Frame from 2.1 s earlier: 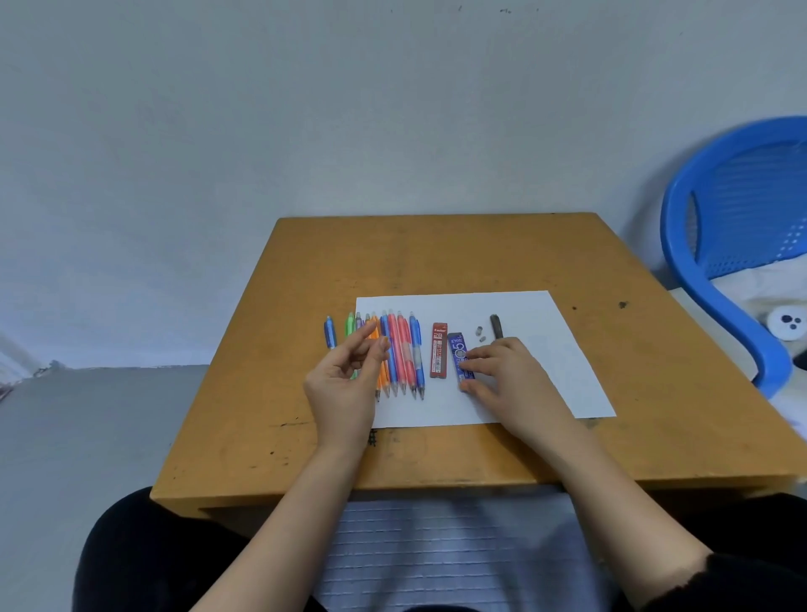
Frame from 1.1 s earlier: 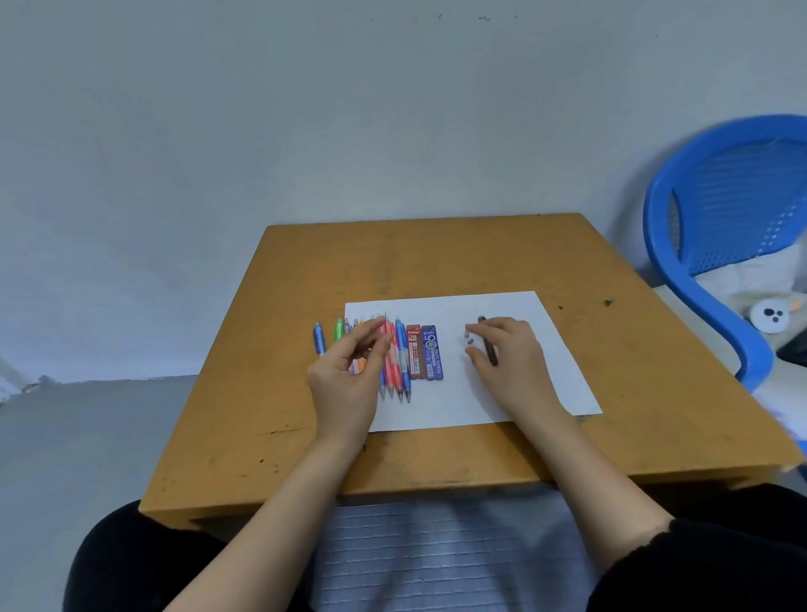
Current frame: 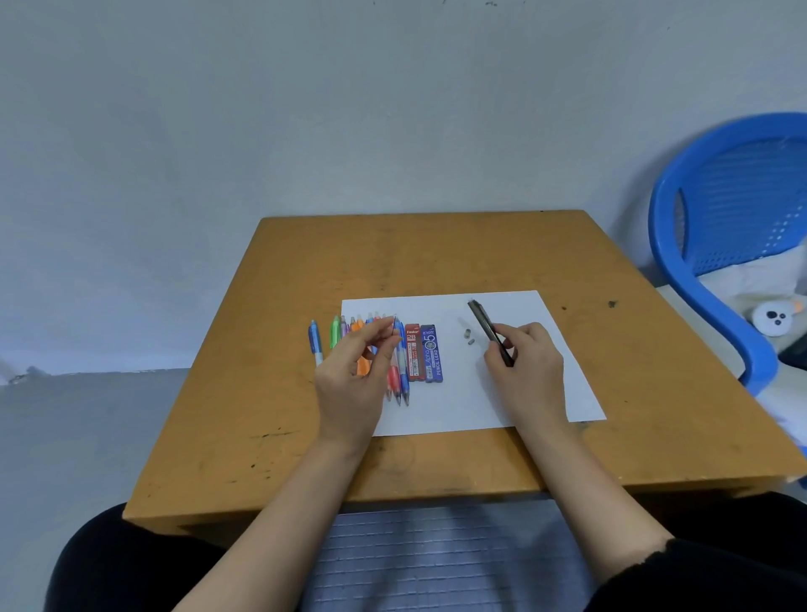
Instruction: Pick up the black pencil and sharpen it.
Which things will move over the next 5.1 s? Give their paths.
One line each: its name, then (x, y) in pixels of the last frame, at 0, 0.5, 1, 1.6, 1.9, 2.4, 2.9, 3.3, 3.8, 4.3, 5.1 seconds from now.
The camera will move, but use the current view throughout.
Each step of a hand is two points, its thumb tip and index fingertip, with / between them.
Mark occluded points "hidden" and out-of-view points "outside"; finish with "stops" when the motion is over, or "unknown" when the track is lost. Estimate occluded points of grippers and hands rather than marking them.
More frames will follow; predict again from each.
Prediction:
black mechanical pencil: (492, 334) (470, 339) (464, 343) (460, 348) (460, 347) (461, 347) (464, 345) (464, 346) (459, 348) (456, 349) (466, 340)
thin pencil lead: hidden hidden (414, 340) (415, 344) (416, 343) (416, 343) (416, 340) (416, 341) (414, 342) (415, 344) (401, 319)
left hand: (391, 341)/(384, 317) (388, 336)/(390, 329) (395, 337)/(397, 337) (398, 338)/(402, 336) (399, 337)/(402, 336) (400, 338)/(402, 336) (397, 337)/(398, 336) (397, 337)/(398, 335) (399, 338)/(400, 337) (400, 339)/(401, 337) (388, 334)/(347, 295)
right hand: (496, 341)/(492, 324) (478, 339)/(471, 324) (487, 339)/(471, 327) (485, 340)/(468, 328) (484, 341)/(468, 328) (485, 339)/(468, 328) (489, 339)/(470, 327) (488, 340)/(472, 328) (484, 340)/(467, 329) (483, 341)/(465, 330) (480, 340)/(472, 324)

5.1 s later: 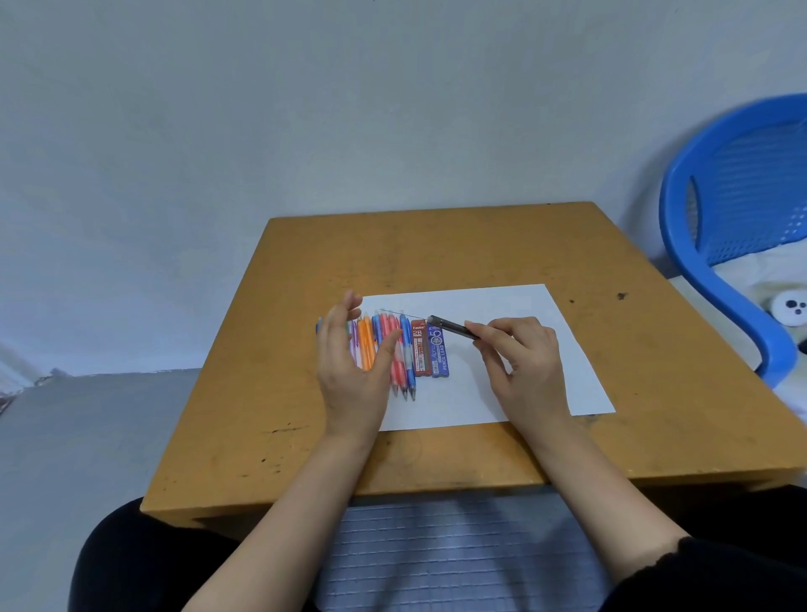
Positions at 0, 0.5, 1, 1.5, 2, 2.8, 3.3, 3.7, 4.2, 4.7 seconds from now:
black mechanical pencil: (464, 332) (462, 332) (462, 333) (473, 324) (474, 320) (386, 337) (386, 357) stops
small pencil eraser plug: hidden hidden hidden hidden hidden (478, 337) (474, 337) (484, 329) (435, 333) (428, 344)
left hand: (393, 329)/(352, 292) (399, 332)/(391, 304) (422, 345)/(418, 310) (442, 322)/(437, 285) (462, 295)/(468, 285) (412, 333)/(411, 311) (421, 350)/(413, 336) stops
right hand: (485, 334)/(476, 319) (485, 336)/(475, 319) (483, 335)/(473, 321) (493, 333)/(486, 310) (488, 335)/(483, 311) (494, 338)/(491, 313) (477, 330)/(475, 327) (490, 325)/(484, 328) (442, 330)/(439, 334) (439, 340)/(436, 342)

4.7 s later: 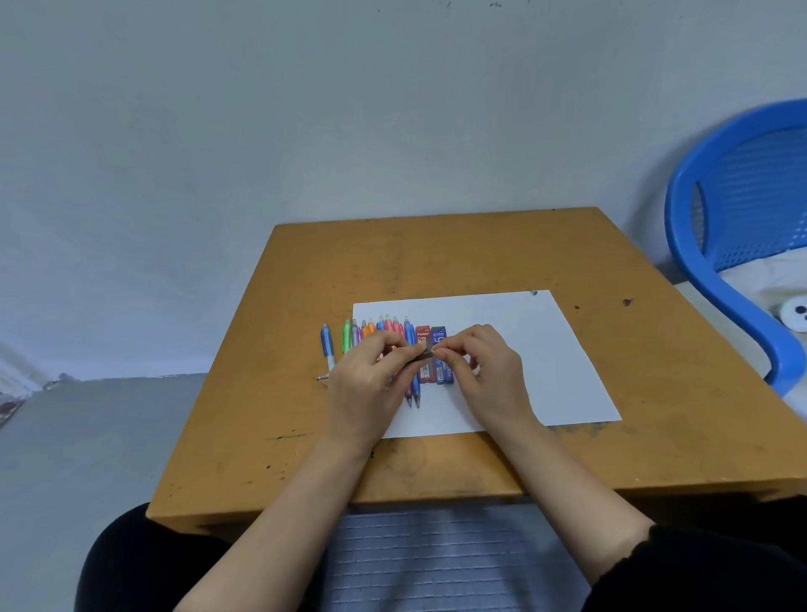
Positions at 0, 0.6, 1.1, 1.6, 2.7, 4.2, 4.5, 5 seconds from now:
small grey pencil cap: (535, 293) (535, 293) (535, 293) (613, 281) (544, 270) (444, 347) (448, 349) (448, 354)
right hand: (444, 347)/(441, 349) (442, 350)/(431, 345) (458, 329)/(459, 325) (616, 291)/(620, 273) (560, 273)/(539, 267) (451, 353)/(441, 337) (449, 353)/(449, 335) (448, 354)/(450, 355)

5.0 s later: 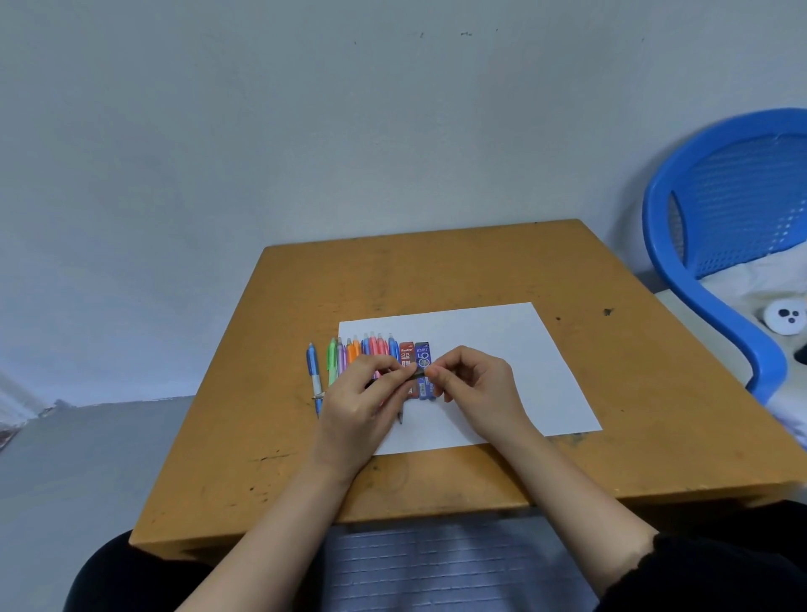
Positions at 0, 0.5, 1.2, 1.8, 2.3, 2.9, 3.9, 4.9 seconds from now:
black mechanical pencil: (383, 381) (414, 361) (465, 308) (469, 326) (466, 327) (465, 327) (460, 324) (489, 342)
small grey pencil cap: (426, 370) (452, 343) hidden hidden hidden hidden hidden hidden
left hand: (407, 376)/(403, 361) (400, 372)/(403, 350) (380, 334)/(438, 360) (380, 332)/(448, 367) (381, 330)/(455, 371) (382, 332)/(453, 371) (391, 333)/(453, 372) (404, 370)/(415, 364)
right hand: (427, 370)/(428, 370) (453, 349)/(446, 339) (491, 258)/(469, 266) (491, 282)/(490, 318) (487, 281)/(488, 316) (488, 282)/(487, 317) (482, 272)/(471, 300) (480, 321)/(482, 322)

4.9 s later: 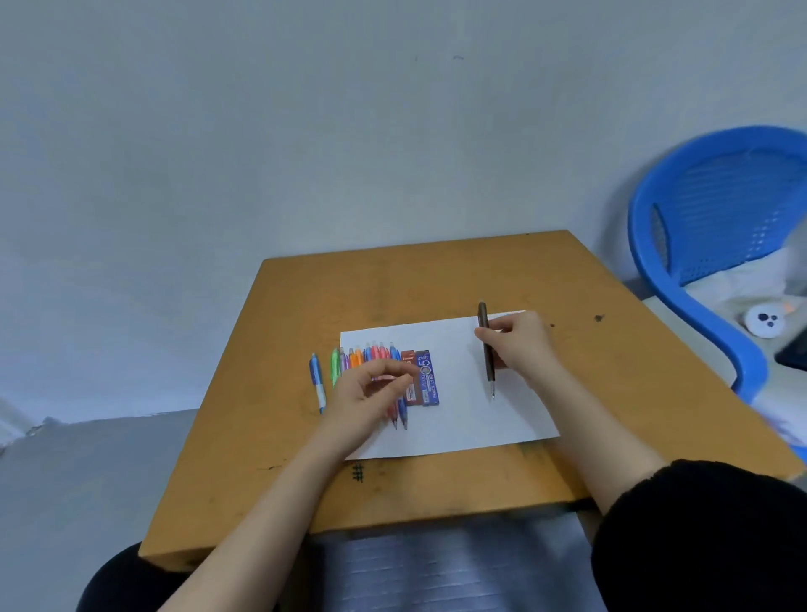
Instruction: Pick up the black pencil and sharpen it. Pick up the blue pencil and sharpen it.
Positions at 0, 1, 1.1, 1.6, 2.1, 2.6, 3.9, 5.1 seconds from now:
black mechanical pencil: (487, 348) (504, 351) (509, 349) (518, 342) (519, 343) (502, 320) stops
blue mechanical pencil: (401, 395) (410, 383) (411, 382) (411, 382) (411, 382) (411, 382) (407, 384) (416, 352)
bunch of coloured mechanical pencils: (358, 362) (379, 381) (380, 381) (382, 382) (382, 382) (381, 385) (374, 390) (383, 400)
left hand: (407, 377)/(418, 371) (420, 424)/(386, 354) (418, 424)/(385, 355) (416, 419)/(385, 357) (417, 418)/(386, 360) (413, 427)/(408, 370) (411, 420)/(391, 385) (402, 397)/(387, 354)
right hand: (478, 328)/(479, 330) (506, 360)/(499, 336) (511, 357)/(505, 334) (517, 347)/(512, 329) (519, 344)/(510, 338) (424, 389)/(419, 347) (396, 375)/(405, 328) (426, 320)/(428, 304)

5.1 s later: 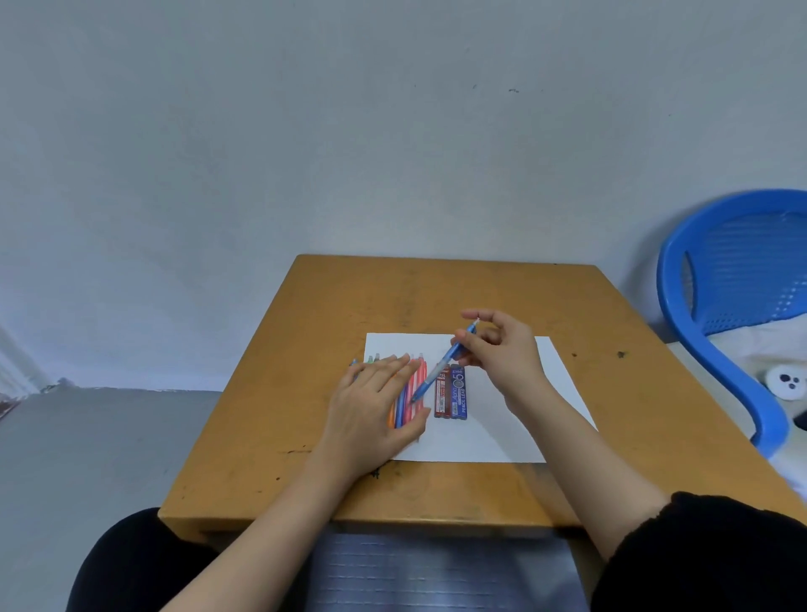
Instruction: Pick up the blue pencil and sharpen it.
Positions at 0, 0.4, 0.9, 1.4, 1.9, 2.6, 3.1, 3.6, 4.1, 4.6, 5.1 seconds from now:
blue mechanical pencil: (445, 361) (435, 367) (435, 366) (421, 361) (421, 359) (430, 370) (428, 369) (430, 372) (436, 374) (422, 367) (425, 364)
small clear pencil cap: (477, 322) (468, 343) (479, 345) (482, 335) (471, 370) hidden hidden hidden hidden hidden (477, 379)
small white pencil eraser: hidden hidden hidden (465, 344) (465, 342) (471, 361) (469, 356) (471, 361) (481, 360) (476, 376) (476, 372)
left hand: (427, 402)/(416, 359) (428, 374)/(431, 355) (421, 370)/(426, 358) (418, 373)/(415, 352) (417, 374)/(413, 352) (419, 374)/(423, 362) (418, 374)/(418, 363) (415, 380)/(420, 367) (420, 379)/(424, 369) (412, 373)/(413, 358) (415, 368)/(414, 357)
right hand: (459, 331)/(461, 316) (470, 343)/(457, 333) (478, 346)/(468, 345) (485, 336)/(479, 336) (475, 369)/(471, 365) (476, 364)/(473, 354) (472, 361)/(469, 350) (472, 363)/(470, 360) (487, 359)/(485, 357) (479, 378)/(478, 380) (483, 363)/(481, 360)

